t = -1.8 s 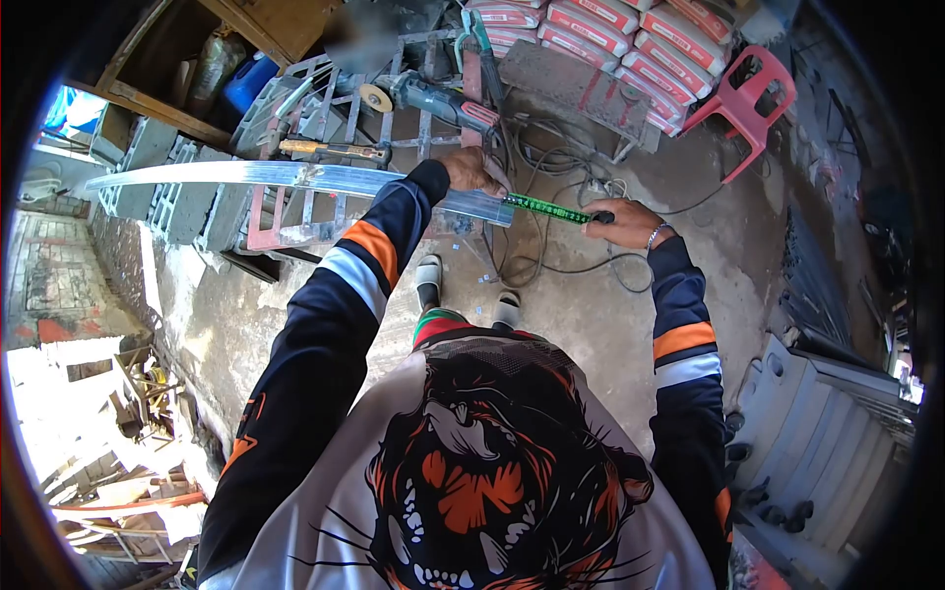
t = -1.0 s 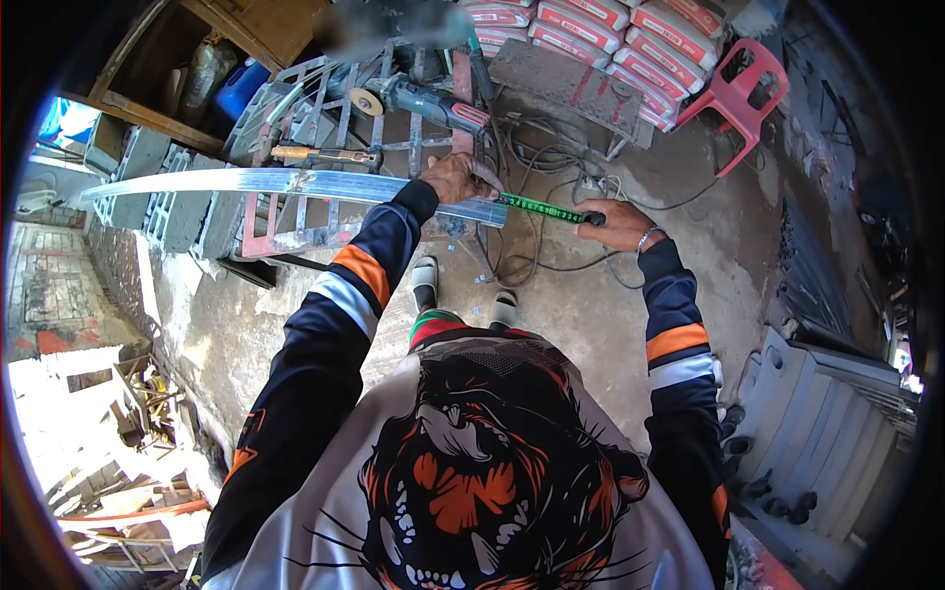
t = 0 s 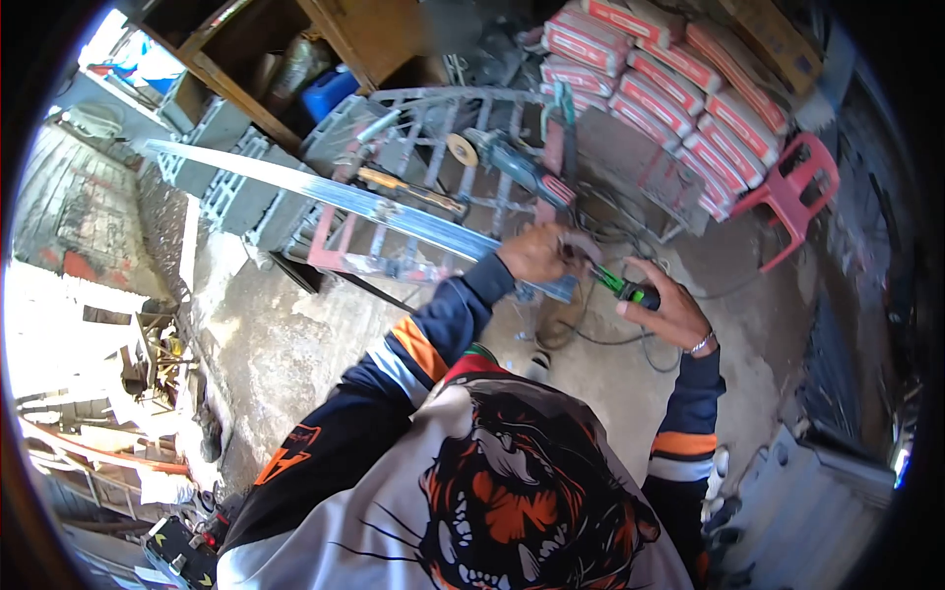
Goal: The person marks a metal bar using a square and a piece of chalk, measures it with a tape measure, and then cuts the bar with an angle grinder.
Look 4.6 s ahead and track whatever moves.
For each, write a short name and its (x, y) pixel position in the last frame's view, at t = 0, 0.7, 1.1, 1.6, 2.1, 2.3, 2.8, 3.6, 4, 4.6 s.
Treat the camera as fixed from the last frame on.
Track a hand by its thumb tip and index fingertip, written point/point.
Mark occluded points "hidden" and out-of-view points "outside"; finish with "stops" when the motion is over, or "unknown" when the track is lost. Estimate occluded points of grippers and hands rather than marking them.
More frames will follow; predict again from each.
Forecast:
long silver metal bar: (362, 205) (362, 205) (362, 205) (362, 205) (342, 170) (358, 181) (376, 203) (355, 195) (359, 199) (365, 202)
corded angle grinder: (512, 164) (512, 164) (512, 164) (512, 164) (510, 163) (530, 156) (613, 428) (561, 460) (553, 425) (559, 402)
hammer with green and black handle: (608, 277) (402, 93) (405, 99) (397, 91) (397, 91) (397, 91) hidden hidden hidden hidden
left hand: (589, 271)/(592, 256) (398, 102)/(399, 74) (397, 94)/(400, 88) (381, 90)/(383, 68) (426, 240)/(441, 202) (444, 262)/(465, 218) (463, 261)/(492, 233) (473, 254)/(476, 246) (470, 266)/(486, 258) (468, 268)/(482, 255)
right hand: (622, 312)/(631, 256) (505, 200)/(539, 142) (539, 261)/(576, 232) (492, 182)/(509, 162) (508, 187)/(524, 156) (531, 180)/(552, 146) (603, 419)/(621, 413) (589, 461)/(564, 455) (545, 411)/(551, 413) (546, 383)/(555, 386)

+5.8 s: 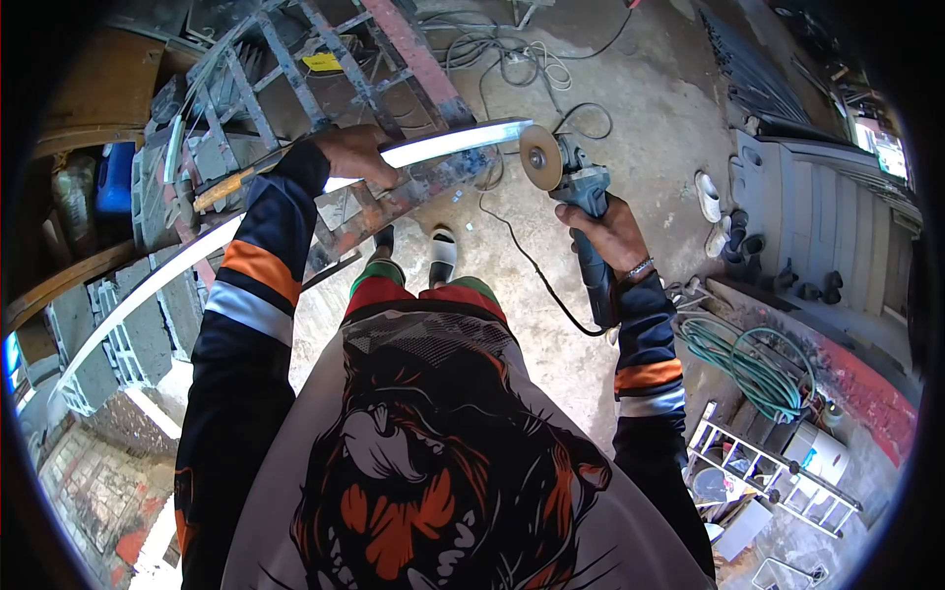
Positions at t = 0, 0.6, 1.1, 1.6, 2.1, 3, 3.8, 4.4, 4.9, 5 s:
left hand: (392, 182)/(398, 170) (394, 183)/(394, 171) (392, 184)/(393, 168) (391, 202)/(387, 168) (398, 200)/(390, 165) stops

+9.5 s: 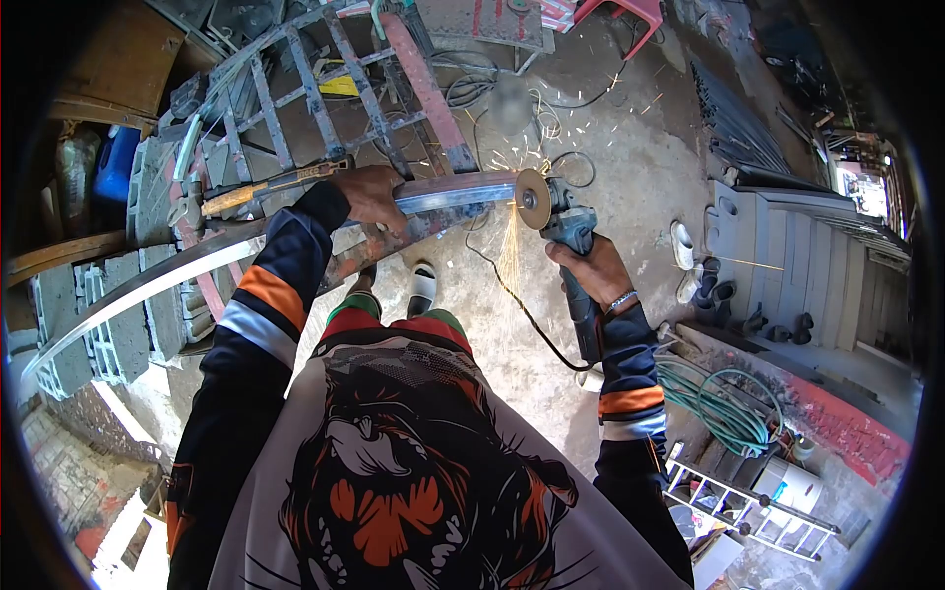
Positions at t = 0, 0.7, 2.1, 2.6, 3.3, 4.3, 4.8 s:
corded angle grinder: (574, 252) (574, 251) (587, 267) (581, 273) (569, 282) stops
right hand: (548, 248)/(560, 255) (548, 246)/(561, 261) (566, 254)/(573, 270) (560, 268)/(566, 279) (548, 280)/(553, 287) (544, 278)/(553, 279) (545, 273)/(554, 275)

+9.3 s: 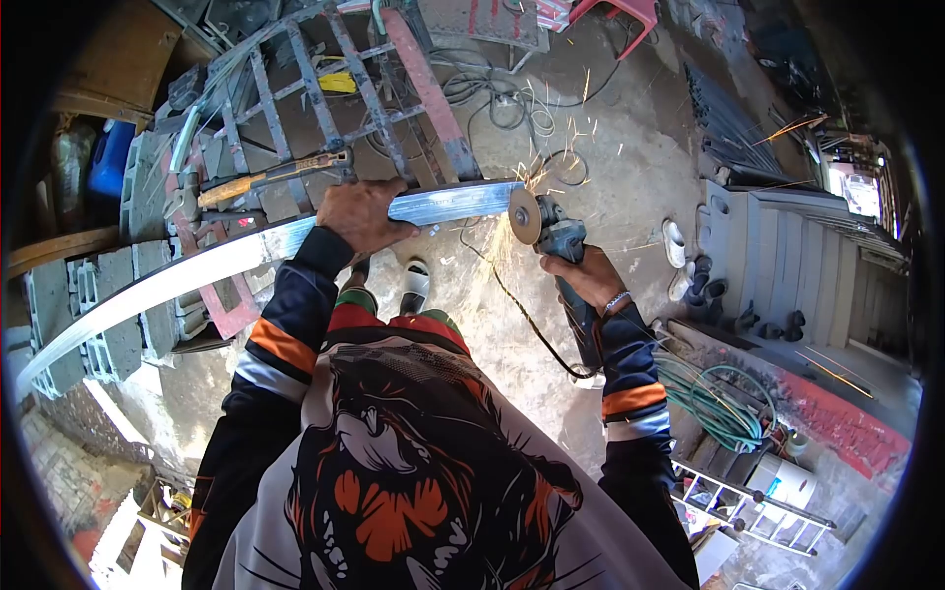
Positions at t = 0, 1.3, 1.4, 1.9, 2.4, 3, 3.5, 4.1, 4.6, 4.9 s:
corded angle grinder: (567, 261) (567, 255) (567, 253) (563, 258) (562, 258) (563, 254) (565, 247) (566, 243) (579, 236) (580, 257)
left hand: (413, 233)/(399, 193) (414, 233)/(400, 191) (413, 235)/(399, 193) (412, 233)/(399, 194) (414, 233)/(399, 192) (411, 231)/(396, 192) (413, 232)/(399, 191) (414, 234)/(398, 192) (411, 230)/(399, 189) (403, 212)/(400, 179)
right hand: (542, 260)/(554, 263) (544, 253)/(556, 260) (544, 251)/(557, 258) (540, 254)/(551, 260) (539, 256)/(551, 260) (539, 251)/(552, 256) (542, 243)/(555, 255) (540, 241)/(551, 244) (555, 229)/(563, 242) (558, 247)/(564, 260)

